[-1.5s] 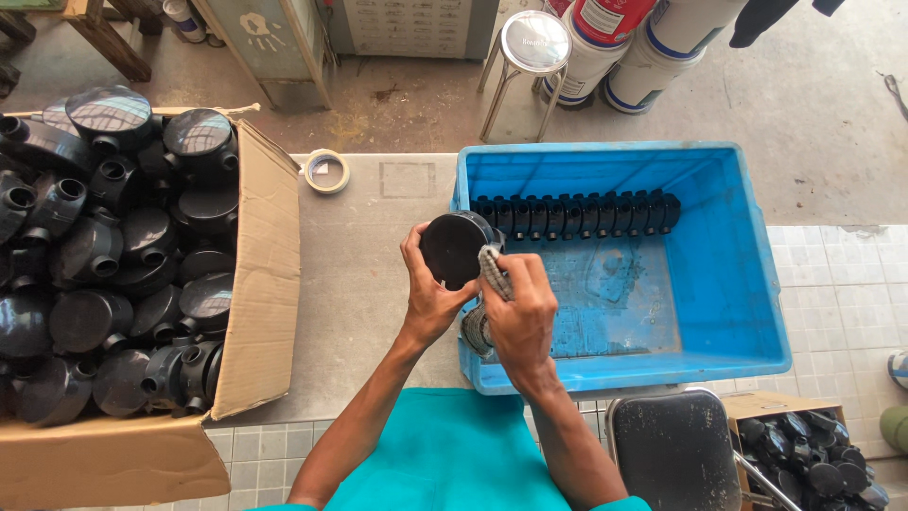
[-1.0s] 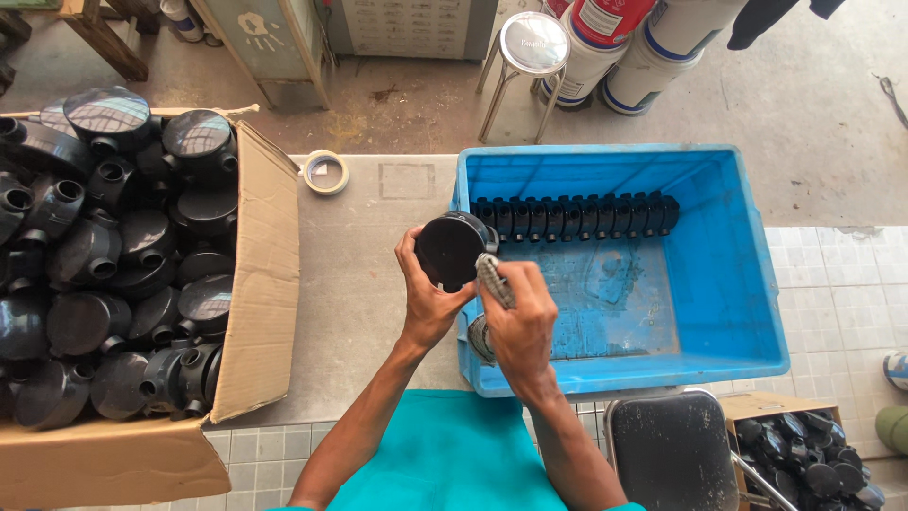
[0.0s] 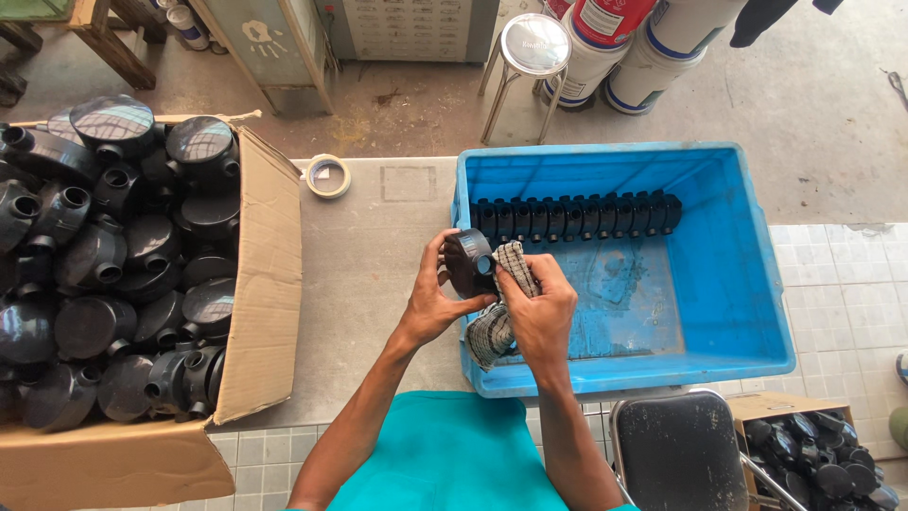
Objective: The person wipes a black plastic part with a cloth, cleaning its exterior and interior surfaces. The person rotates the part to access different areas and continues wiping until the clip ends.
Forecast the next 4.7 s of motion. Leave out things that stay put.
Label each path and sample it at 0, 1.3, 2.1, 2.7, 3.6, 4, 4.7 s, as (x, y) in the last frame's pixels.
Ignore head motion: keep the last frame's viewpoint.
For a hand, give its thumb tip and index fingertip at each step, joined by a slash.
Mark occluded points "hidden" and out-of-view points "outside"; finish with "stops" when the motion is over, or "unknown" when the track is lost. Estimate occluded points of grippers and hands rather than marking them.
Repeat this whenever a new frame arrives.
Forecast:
black round plastic junction box with lid: (470, 263) (458, 245) (469, 272) (454, 264) (475, 272) (490, 279) (492, 274)
grey checked cloth: (499, 305) (486, 303) (493, 333) (476, 296) (493, 321) (517, 318) (520, 334)
left hand: (498, 311)/(455, 234) (487, 276)/(437, 228) (494, 328)/(461, 241) (482, 308)/(440, 240) (501, 308)/(457, 246) (516, 318)/(474, 254) (518, 314)/(470, 248)
right hand: (499, 273)/(506, 271) (474, 283)/(485, 279) (484, 308)/(490, 303) (469, 301)/(466, 294) (493, 307)/(498, 305) (516, 294)/(522, 295) (522, 310)/(525, 312)

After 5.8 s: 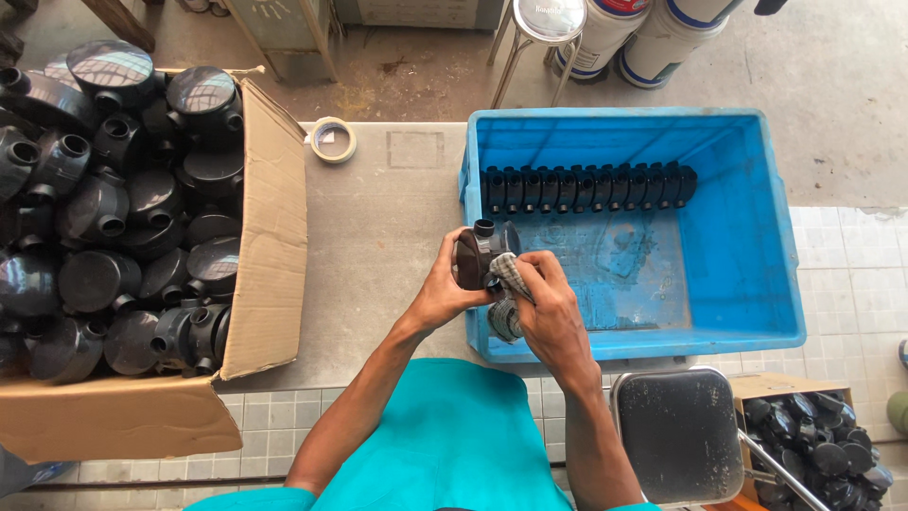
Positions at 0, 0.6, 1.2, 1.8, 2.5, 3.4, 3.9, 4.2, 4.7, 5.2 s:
black round plastic junction box with lid: (482, 255) (474, 246) (463, 238) (485, 240) (484, 261) (490, 265) (491, 253) (489, 248) (493, 235) (493, 229)
grey checked cloth: (506, 295) (494, 287) (487, 306) (510, 306) (512, 317) (543, 305) (503, 268) (501, 279) (498, 280) (492, 262)
left hand: (508, 302)/(480, 236) (503, 280)/(453, 224) (492, 273)/(438, 218) (502, 287)/(462, 214) (434, 224)/(481, 243) (457, 237)/(493, 242) (467, 239)/(495, 235) (460, 238)/(486, 234) (464, 225)/(490, 224) (467, 218)/(493, 217)
right hand: (513, 287)/(508, 280) (494, 279)/(498, 266) (485, 300)/(487, 289) (513, 264)/(516, 260) (516, 286)/(520, 288) (567, 275)/(582, 261) (498, 278)/(499, 258) (510, 284)/(507, 259) (511, 289)/(498, 262) (512, 278)/(488, 246)

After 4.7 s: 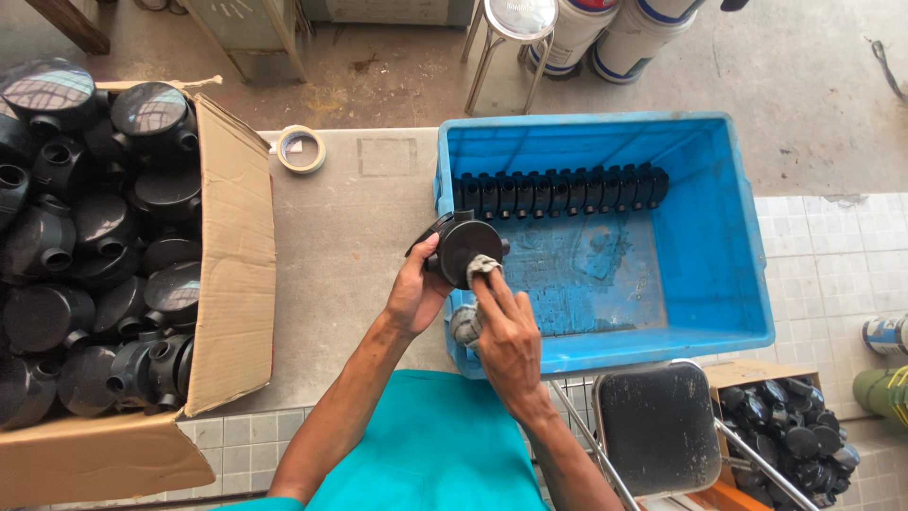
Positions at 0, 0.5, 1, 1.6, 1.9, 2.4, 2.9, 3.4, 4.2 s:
grey checked cloth: (472, 299) (466, 282) (471, 276) (463, 283) (464, 307) (458, 305) (458, 291) (482, 287) (455, 294)
right hand: (486, 309)/(472, 281) (487, 298)/(461, 267) (492, 283)/(467, 253) (486, 290)/(455, 259) (499, 315)/(462, 287) (488, 318)/(450, 292) (489, 304)/(448, 273) (512, 290)/(479, 255) (480, 306)/(448, 275)

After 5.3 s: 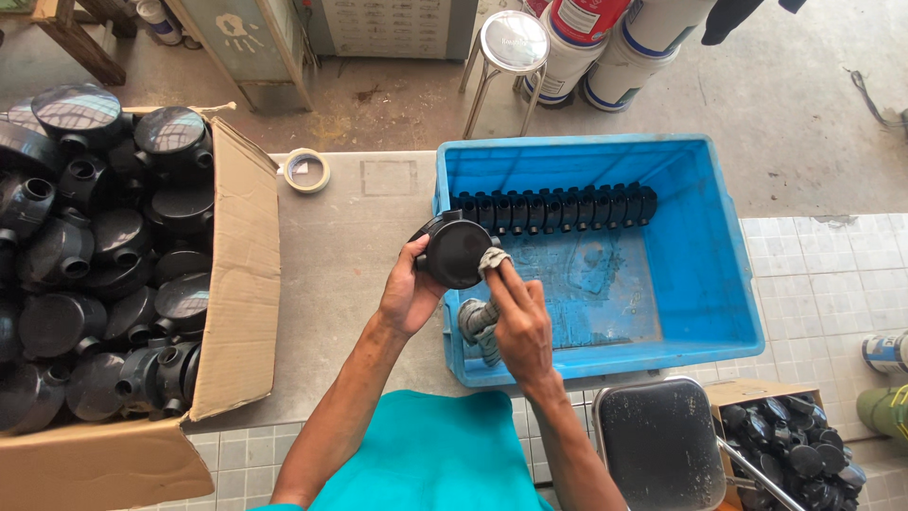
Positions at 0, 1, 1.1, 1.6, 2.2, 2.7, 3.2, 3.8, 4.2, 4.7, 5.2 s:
black round plastic junction box with lid: (457, 251) (468, 264) (465, 259) (459, 262) (454, 267) (453, 267) (463, 260) (450, 250) (451, 256) (448, 264) (436, 243)
grey checked cloth: (481, 308) (467, 278) (455, 287) (467, 284) (477, 291) (477, 291) (439, 284) (457, 304) (469, 294) (477, 306) (451, 311)
left hand: (429, 239)/(453, 237) (441, 258)/(464, 252) (436, 257)/(457, 251) (433, 254)/(455, 251) (434, 251)/(456, 250) (432, 253)/(454, 253) (432, 253)/(460, 256) (414, 243)/(439, 239) (417, 245)/(443, 244) (417, 251)/(444, 247) (401, 237)/(423, 232)
right hand: (509, 300)/(485, 275) (489, 295)/(460, 269) (477, 306)/(446, 280) (494, 293)/(465, 259) (502, 289)/(479, 259) (504, 282)/(483, 256) (465, 298)/(429, 285) (487, 319)/(456, 308) (497, 297)/(483, 277) (498, 284)/(484, 261) (466, 326)/(449, 308)

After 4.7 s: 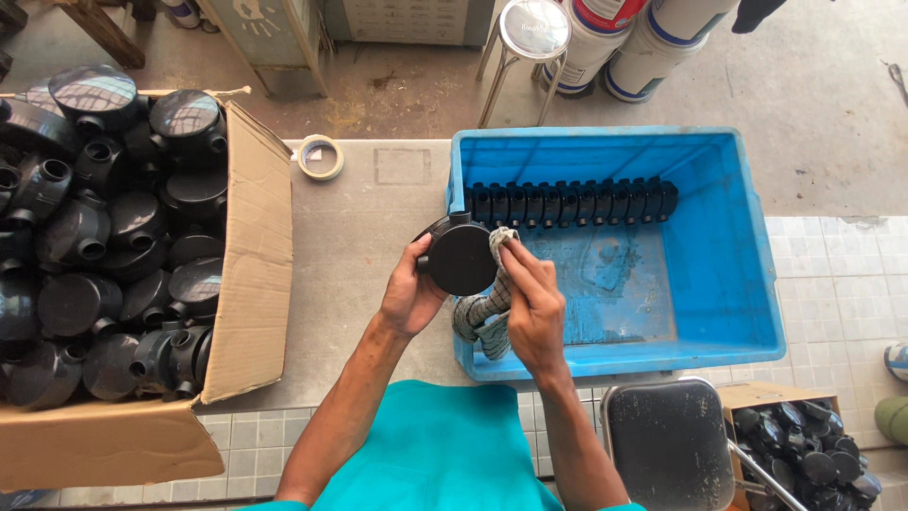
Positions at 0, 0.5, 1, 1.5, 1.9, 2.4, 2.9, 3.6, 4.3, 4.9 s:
black round plastic junction box with lid: (460, 255) (448, 234) (463, 247) (462, 239) (473, 259) (479, 247) (459, 234) (478, 257) stops
grey checked cloth: (488, 299) (461, 304) (483, 281) (459, 288) (494, 277) (457, 273) (473, 291) (476, 278) (482, 280) (496, 286)
left hand: (428, 242)/(455, 238) (412, 226)/(435, 222) (436, 236)/(462, 229) (431, 234)/(454, 226) (454, 247)/(478, 247) (446, 244)/(471, 246) (425, 226)/(452, 219) (454, 248)/(479, 246) stops
right hand: (510, 278)/(497, 254) (476, 319)/(459, 301) (508, 278)/(494, 248) (481, 305)/(454, 282) (516, 275)/(498, 244) (479, 298)/(449, 274) (499, 308)/(476, 287) (499, 281)/(475, 254) (505, 283)/(481, 260) (520, 287)/(496, 259)

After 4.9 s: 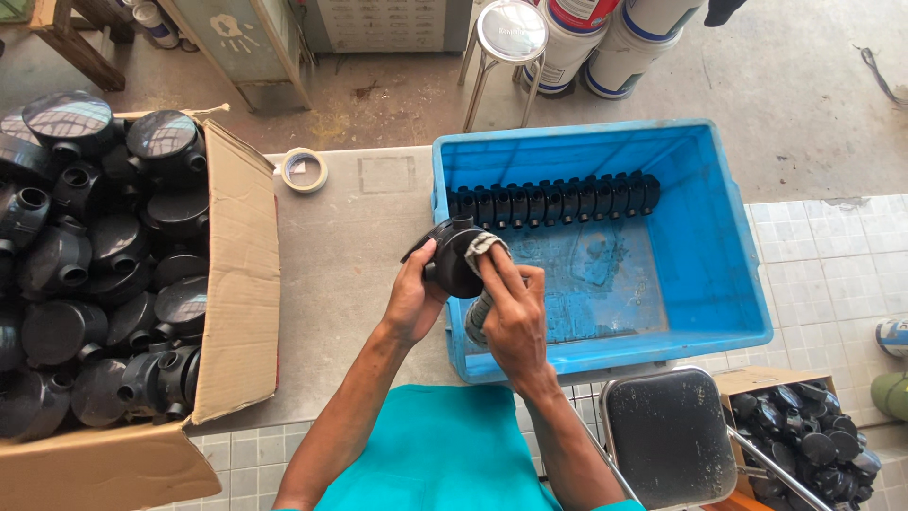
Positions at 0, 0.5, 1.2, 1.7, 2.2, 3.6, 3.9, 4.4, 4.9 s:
black round plastic junction box with lid: (460, 258) (453, 249) (454, 254) (435, 242) (440, 247) (453, 240) (445, 248) (449, 237) (458, 253)
grey checked cloth: (480, 288) (467, 304) (470, 302) (470, 305) (467, 287) (473, 271) (487, 302) (477, 309) (464, 344)
left hand: (433, 248)/(460, 244) (418, 242)/(445, 237) (422, 241)/(449, 240) (402, 228)/(426, 230) (410, 230)/(431, 233) (420, 232)/(452, 227) (413, 234)/(442, 228) (447, 252)/(460, 241) (505, 303)/(489, 271)
right hand: (503, 288)/(477, 261) (495, 305)/(471, 283) (500, 303)/(476, 278) (505, 307)/(484, 283) (497, 290)/(469, 268) (475, 291)/(449, 263) (515, 291)/(509, 265) (478, 281)/(482, 268) (457, 298)/(476, 270)

